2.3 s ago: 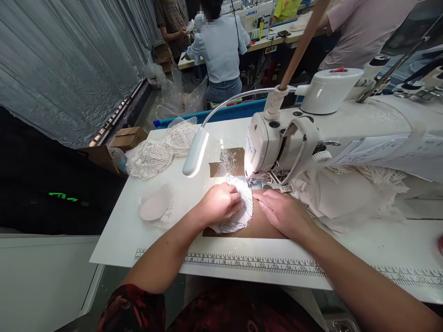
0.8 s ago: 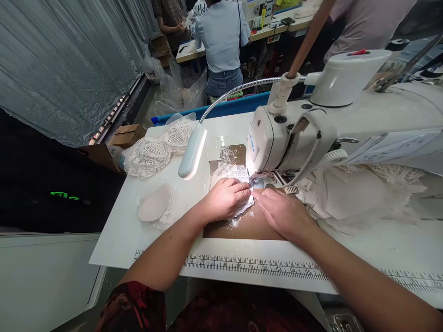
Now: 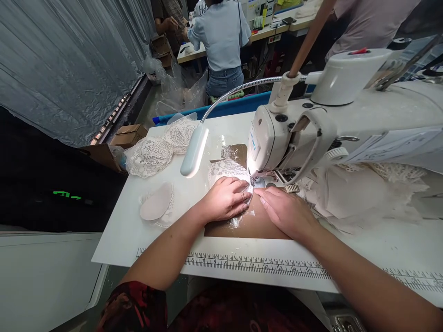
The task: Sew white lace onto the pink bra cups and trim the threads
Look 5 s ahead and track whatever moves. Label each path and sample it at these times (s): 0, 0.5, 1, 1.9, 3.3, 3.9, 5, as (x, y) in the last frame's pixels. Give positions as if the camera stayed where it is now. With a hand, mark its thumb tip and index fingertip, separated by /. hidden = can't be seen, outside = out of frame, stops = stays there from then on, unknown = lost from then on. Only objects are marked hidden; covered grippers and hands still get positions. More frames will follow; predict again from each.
left hand: (249, 206)/(252, 195) (250, 205)/(254, 198) (251, 205)/(254, 197) (251, 202)/(254, 192) (250, 204)/(253, 201) (248, 197)/(241, 203) (252, 205)/(254, 203)

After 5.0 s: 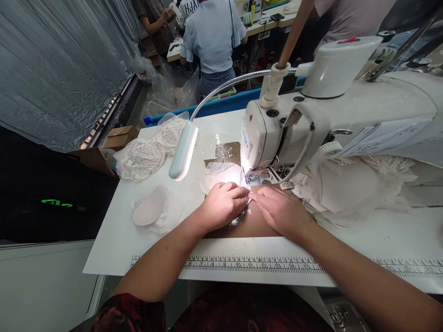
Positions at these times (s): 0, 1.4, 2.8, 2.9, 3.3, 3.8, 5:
pink bra cup with white lace: (225, 184) (223, 176) (204, 165) stops
pink bra cup with white lace: (152, 207) (152, 207) (210, 271) (241, 263) (243, 217) (244, 220) (234, 209)
left hand: (248, 204)/(250, 201) (244, 190)/(244, 182) (193, 246)/(194, 236) (228, 240)/(224, 228) (230, 189)/(233, 187) (247, 210)/(249, 199) (252, 216)/(250, 199)
right hand: (262, 200)/(251, 198) (261, 197)/(250, 193) (258, 200)/(250, 195) (262, 200)/(253, 197) (260, 210)/(265, 220) (258, 204)/(252, 195) (267, 197)/(256, 196)

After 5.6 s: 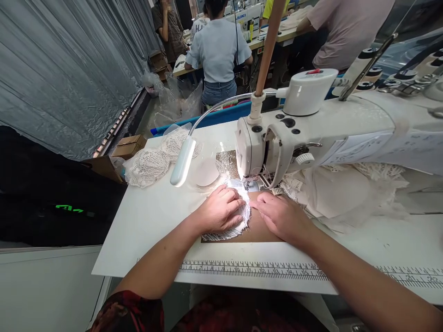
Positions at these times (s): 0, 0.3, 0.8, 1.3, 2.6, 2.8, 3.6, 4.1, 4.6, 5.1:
pink bra cup with white lace: (230, 212) (231, 212) (231, 211) (231, 206) (226, 195) (225, 194) (224, 191) (225, 193) stops
left hand: (242, 218)/(246, 204) (243, 218)/(246, 204) (246, 213)/(249, 200) (243, 207)/(248, 197) (240, 197)/(246, 190) (238, 198)/(244, 190) (238, 196)/(231, 206) (241, 212)/(247, 203) (242, 210)/(247, 199) (233, 208)/(244, 206)
right hand: (262, 207)/(255, 209) (261, 206)/(248, 203) (262, 203)/(248, 198) (261, 204)/(250, 203) (258, 203)/(249, 201) (260, 202)/(249, 199) (259, 205)/(247, 204) (261, 206)/(247, 204) (262, 202)/(250, 197) (260, 212)/(249, 213)

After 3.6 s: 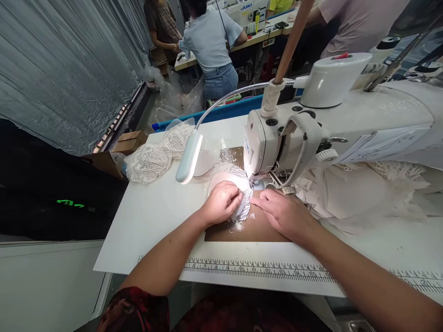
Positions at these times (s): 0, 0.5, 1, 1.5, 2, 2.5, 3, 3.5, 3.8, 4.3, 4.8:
pink bra cup with white lace: (229, 189) (229, 191) (229, 191) (232, 192) (231, 192) (231, 192) (231, 191) (230, 189) (229, 185) (226, 180) (228, 184)
left hand: (244, 195)/(236, 204) (247, 211)/(253, 202) (247, 209)/(253, 198) (238, 207)/(249, 205) (238, 209)/(252, 205) (237, 209)/(252, 210) (248, 205)/(252, 197) (241, 202)/(251, 193) (243, 200)/(251, 193) (240, 195)/(249, 187) (244, 203)/(239, 185)
right hand: (265, 204)/(252, 203) (267, 205)/(252, 202) (268, 201)/(255, 196) (266, 211)/(254, 212) (267, 212)/(256, 213) (266, 210)/(256, 211) (267, 212)/(257, 214) (264, 209)/(258, 213) (269, 204)/(254, 201) (271, 200)/(254, 192) (273, 202)/(257, 196)

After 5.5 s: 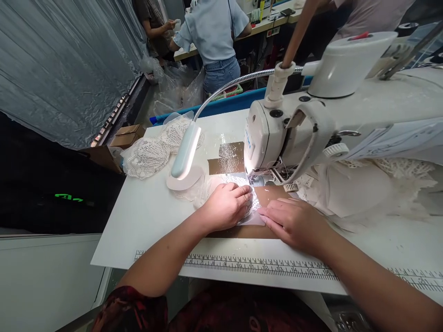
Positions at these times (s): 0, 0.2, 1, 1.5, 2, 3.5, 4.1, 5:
pink bra cup with white lace: (230, 200) (231, 198) (223, 184) (219, 175) (201, 177) (238, 233) (239, 242) (245, 244)
black thread snips: hidden hidden hidden hidden hidden hidden (250, 211) (263, 209)
left hand: (248, 206)/(253, 197) (247, 203)/(252, 191) (236, 192)/(245, 184) (237, 189)/(239, 176) (216, 182)/(222, 178) (245, 212)/(243, 212) (250, 220)/(236, 224) (227, 219)/(239, 207)
right hand: (264, 214)/(268, 220) (263, 212)/(262, 215) (257, 204)/(251, 199) (256, 205)/(249, 197) (301, 232)/(288, 221) unknown

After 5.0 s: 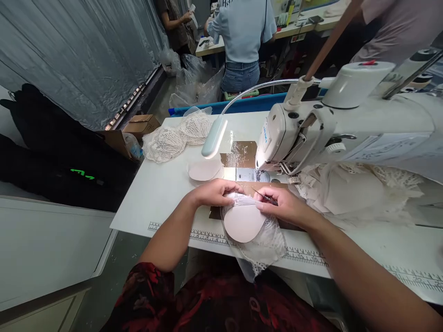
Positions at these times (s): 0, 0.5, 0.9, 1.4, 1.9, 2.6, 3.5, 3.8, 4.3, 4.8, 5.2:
pink bra cup with white lace: (248, 226) (252, 231) (254, 232) (253, 233) (253, 224) (246, 205) (245, 202) (247, 202) (246, 203) (240, 197) (238, 200)
black thread snips: (267, 198) (265, 203) (261, 199) (257, 203) (269, 202) (264, 197) (262, 193) (262, 193) (262, 192) (262, 196) (263, 199)
left hand: (235, 203)/(246, 195) (239, 212)/(235, 212) (253, 208)/(248, 210) (253, 209)/(245, 214) (247, 197)/(245, 191) (247, 178)/(251, 176) (255, 179)/(257, 174) (251, 185)/(256, 185) (249, 190)/(258, 181) (248, 184)/(255, 182) (255, 194)/(257, 185)
right hand: (256, 204)/(258, 204) (255, 207)/(256, 210) (261, 201)/(253, 198) (253, 205)/(250, 207) (258, 202)/(266, 203) (268, 197)/(258, 189) (268, 196)/(259, 186) (266, 194)/(259, 186) (268, 194)/(259, 184) (270, 195)/(259, 189) (269, 196)/(259, 193)

